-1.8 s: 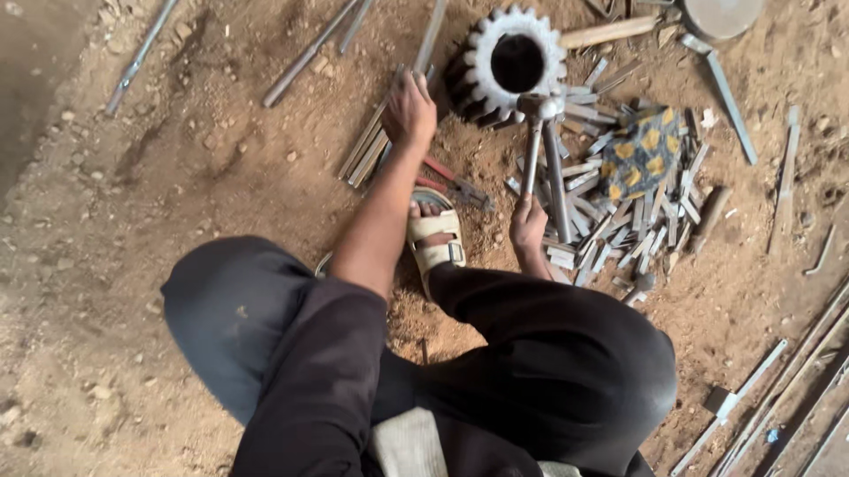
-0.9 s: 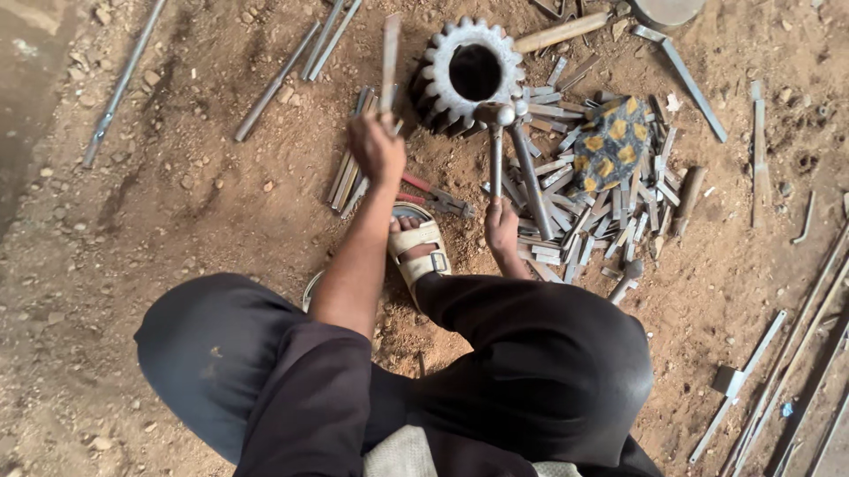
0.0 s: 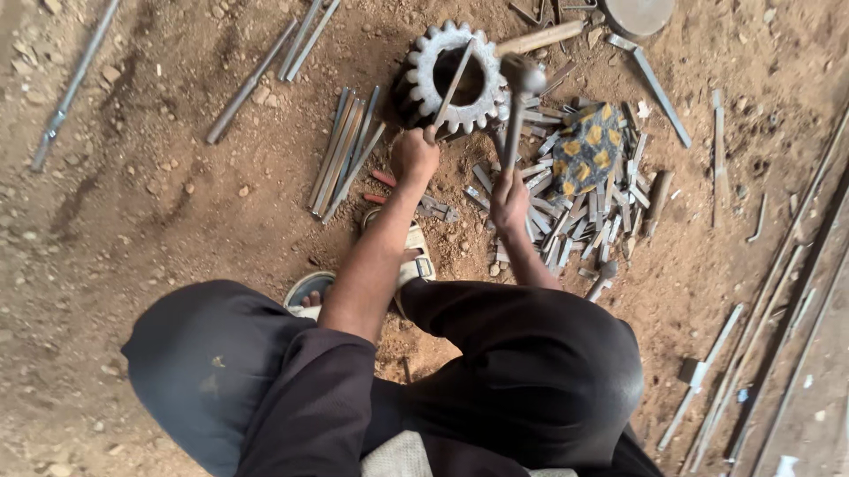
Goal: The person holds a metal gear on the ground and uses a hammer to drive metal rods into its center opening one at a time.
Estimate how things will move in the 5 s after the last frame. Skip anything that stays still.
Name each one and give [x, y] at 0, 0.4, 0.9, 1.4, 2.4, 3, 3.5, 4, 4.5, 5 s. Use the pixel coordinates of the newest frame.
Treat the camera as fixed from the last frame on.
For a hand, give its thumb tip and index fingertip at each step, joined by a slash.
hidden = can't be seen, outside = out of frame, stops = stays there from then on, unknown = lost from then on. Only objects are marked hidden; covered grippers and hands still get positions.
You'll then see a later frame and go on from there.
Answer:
ball-peen hammer: [513, 126] [492, 155] [495, 147] [491, 117] [490, 159] [595, 125] [501, 154] [489, 158] [559, 136] [586, 125]
flat grey metal rod: [454, 85] [470, 76] [465, 72] [459, 88] [459, 66] [461, 85] [466, 93] [468, 70] [460, 90] [444, 95]
left hand: [430, 127]/[430, 148] [457, 83]/[476, 108] [465, 95]/[472, 115] [447, 132]/[448, 156] [447, 69]/[473, 85] [444, 130]/[451, 148] [453, 110]/[469, 131] [459, 75]/[489, 98] [454, 134]/[459, 163] [468, 136]/[470, 165]
right hand: [504, 172]/[497, 177] [491, 197]/[485, 210] [497, 193]/[485, 211] [505, 168]/[493, 181] [487, 202]/[480, 217] [540, 161]/[518, 172] [495, 198]/[486, 213] [490, 202]/[482, 220] [539, 198]/[517, 207] [556, 193]/[529, 206]

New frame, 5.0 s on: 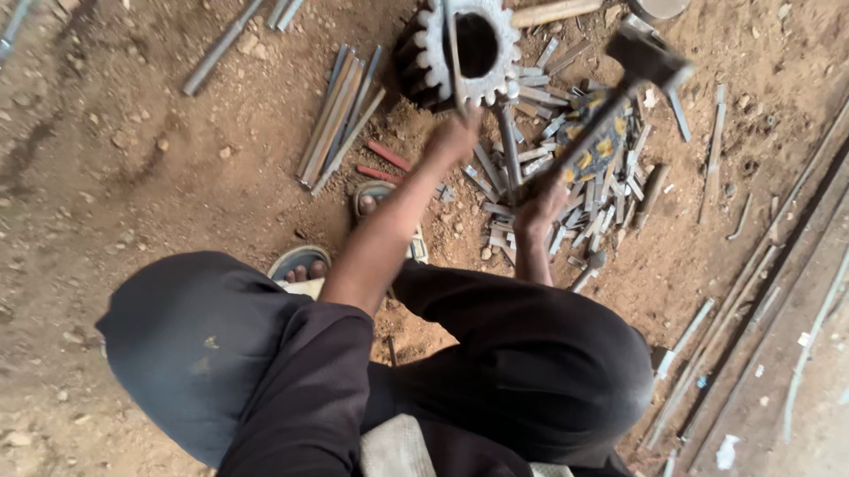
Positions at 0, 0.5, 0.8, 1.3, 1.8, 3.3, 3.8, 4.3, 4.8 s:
ball-peen hammer: [604, 113] [598, 128] [600, 123] [497, 143] [511, 117] [512, 128] [505, 88] [500, 151] [499, 151]
flat grey metal rod: [455, 60] [459, 63] [446, 37] [455, 25] [461, 52] [483, 50] [469, 73] [479, 58] [492, 45]
left hand: [475, 109]/[473, 140] [419, 92]/[407, 81] [431, 88]/[436, 109] [445, 38]/[475, 62] [450, 99]/[455, 119] [479, 67]/[489, 102] [454, 116]/[451, 145] [465, 80]/[480, 106] [481, 38]/[503, 69]
right hand: [562, 181]/[531, 191] [562, 195]/[534, 204] [563, 192]/[533, 200] [490, 187]/[483, 198] [508, 180]/[493, 192] [503, 183]/[490, 197] [510, 147]/[500, 160] [493, 194]/[484, 207] [492, 195]/[485, 205]

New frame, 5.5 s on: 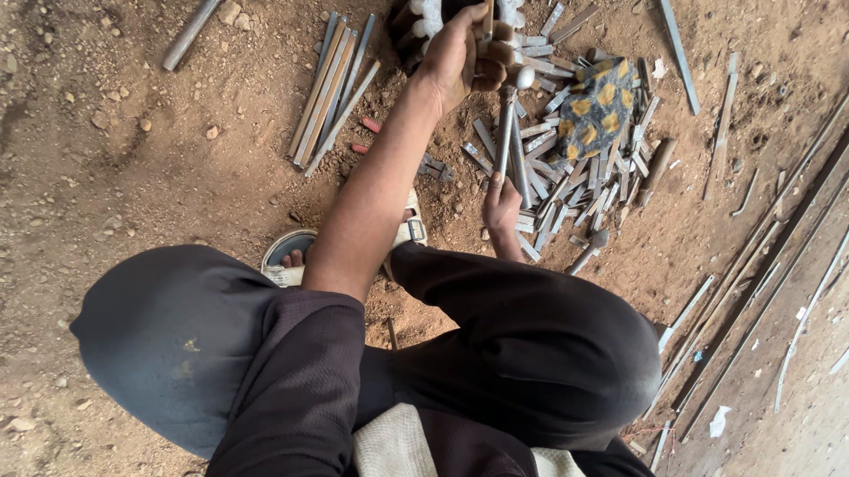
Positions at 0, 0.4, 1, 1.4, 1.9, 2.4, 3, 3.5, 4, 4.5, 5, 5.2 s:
ball-peen hammer: [504, 127] [589, 93] [500, 111] [496, 117] [496, 120] [498, 115] [521, 61] [508, 101] [505, 97] [500, 101] [496, 102] [495, 106]
flat grey metal rod: [488, 16] [470, 40] [491, 22] [496, 17] [478, 24] [479, 31] [474, 53] outside outside stops
rusty brown metal rod: [322, 93] [322, 93] [322, 93] [322, 93] [322, 93] [322, 93] [322, 93] [322, 93] [347, 71] [477, 7] [502, 24] [507, 9]
left hand: [481, 7]/[508, 37] [444, 78]/[459, 102] [453, 72]/[453, 90] [493, 34]/[500, 59] [494, 16]/[507, 49] [485, 33]/[504, 59] [438, 100]/[435, 118] [377, 2]/outside [330, 116]/[306, 108] [445, 54]/[430, 53] [478, 48]/[489, 82] [494, 20]/[513, 58]
right hand: [500, 174]/[489, 187] [543, 159]/[522, 170] [496, 165]/[492, 172] [493, 165]/[485, 179] [491, 167]/[483, 181] [494, 168]/[483, 185] [532, 118]/[518, 129] [502, 156]/[500, 167] [494, 154]/[492, 166] [493, 157]/[485, 173] stops

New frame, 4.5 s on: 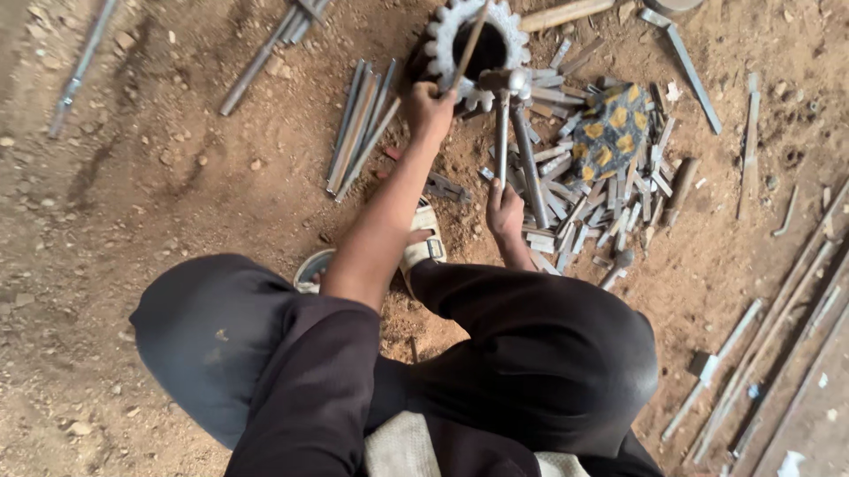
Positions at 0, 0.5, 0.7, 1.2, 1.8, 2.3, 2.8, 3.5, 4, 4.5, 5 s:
ball-peen hammer: [501, 130] [498, 131] [497, 135] [503, 133] [599, 104] [512, 144] [507, 139] [514, 89] [574, 102] [512, 142] [508, 141]
rusty brown metal rod: [470, 48] [484, 57] [486, 44] [489, 54] [474, 80] [483, 74] [490, 50] [479, 64] [476, 69] [499, 68] [503, 47]
left hand: [447, 91]/[434, 91] [472, 82]/[485, 110] [482, 56]/[502, 87] [486, 66]/[500, 87] [449, 120]/[458, 143] [456, 120]/[464, 141] [492, 62]/[505, 90] [456, 120]/[453, 145] [449, 119]/[449, 146] [477, 111]/[478, 131] [496, 62]/[513, 87]
right hand: [497, 181]/[492, 197] [493, 182]/[489, 199] [493, 183]/[488, 200] [506, 174]/[490, 185] [556, 143]/[535, 155] [511, 180]/[506, 193] [505, 178]/[494, 194] [542, 130]/[524, 154] [549, 147]/[529, 166] [515, 184]/[503, 200] [509, 185]/[498, 207]

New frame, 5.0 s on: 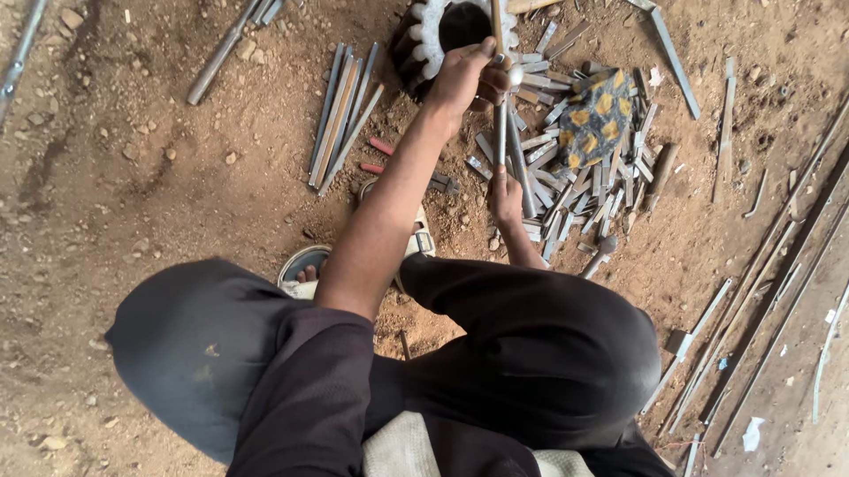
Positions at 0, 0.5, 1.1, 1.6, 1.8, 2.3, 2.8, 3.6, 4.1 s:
ball-peen hammer: [500, 122] [498, 123] [522, 74] [597, 106] [601, 105] [499, 54] [497, 126] [614, 101] [492, 123]
rusty brown metal rod: [497, 27] [490, 42] [474, 41] [481, 67] [467, 38] [458, 38] [471, 29] [465, 56] [400, 7]
left hand: [488, 41]/[506, 67] [478, 67]/[481, 98] [446, 92]/[444, 125] [442, 71]/[416, 30] [429, 86]/[418, 86] [439, 87]/[438, 108] [462, 46]/[485, 68] [442, 106]/[442, 132] [391, 61]/[383, 72]
right hand: [502, 168]/[492, 191] [501, 168]/[491, 191] [534, 120]/[516, 130] [569, 174]/[540, 183] [573, 171]/[541, 180] [510, 114]/[497, 134] [493, 169]/[488, 187] [555, 134]/[530, 125] [494, 164]/[485, 182]

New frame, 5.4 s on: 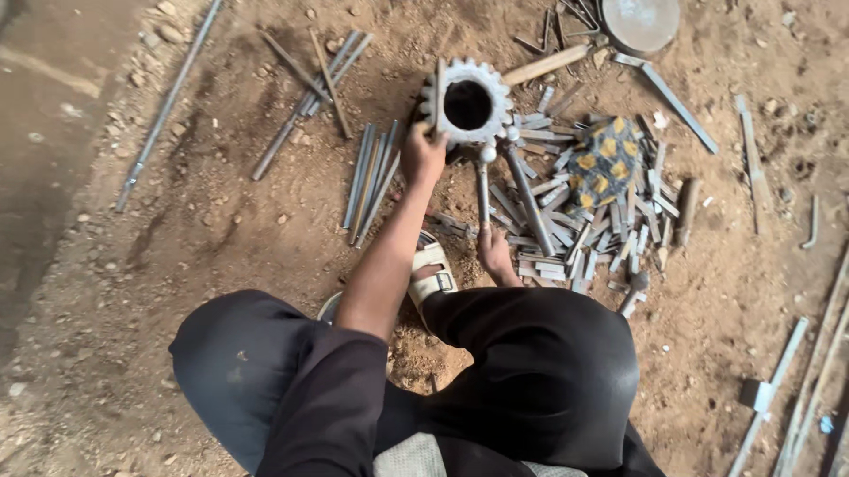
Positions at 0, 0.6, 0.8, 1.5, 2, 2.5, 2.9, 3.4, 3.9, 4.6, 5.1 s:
ball-peen hammer: [483, 189] [487, 170] [547, 126] [500, 173] [486, 168] [502, 146] [521, 141] [494, 179] [487, 181] [537, 123] [526, 152]
grey-brown metal rod: [440, 97] [451, 96] [449, 98] [455, 112] [436, 88] [444, 110] [443, 108] [453, 101] [445, 107] [448, 123] [419, 132]
left hand: [438, 136]/[423, 137] [434, 136]/[440, 158] [438, 133]/[443, 154] [454, 118]/[462, 133] [437, 88]/[460, 107] [438, 151]/[439, 169] [435, 150]/[436, 162] [455, 121]/[467, 141] [450, 103]/[468, 126] [439, 165]/[443, 193] [442, 145]/[428, 141]
right hand: [486, 223]/[482, 238] [497, 207]/[489, 226] [524, 174]/[510, 188] [499, 208]/[499, 216] [489, 206]/[488, 226] [504, 200]/[496, 217] [501, 179]/[497, 192] [494, 216]/[491, 232] [487, 218]/[483, 235] [526, 161]/[509, 179] [522, 206]/[509, 224]

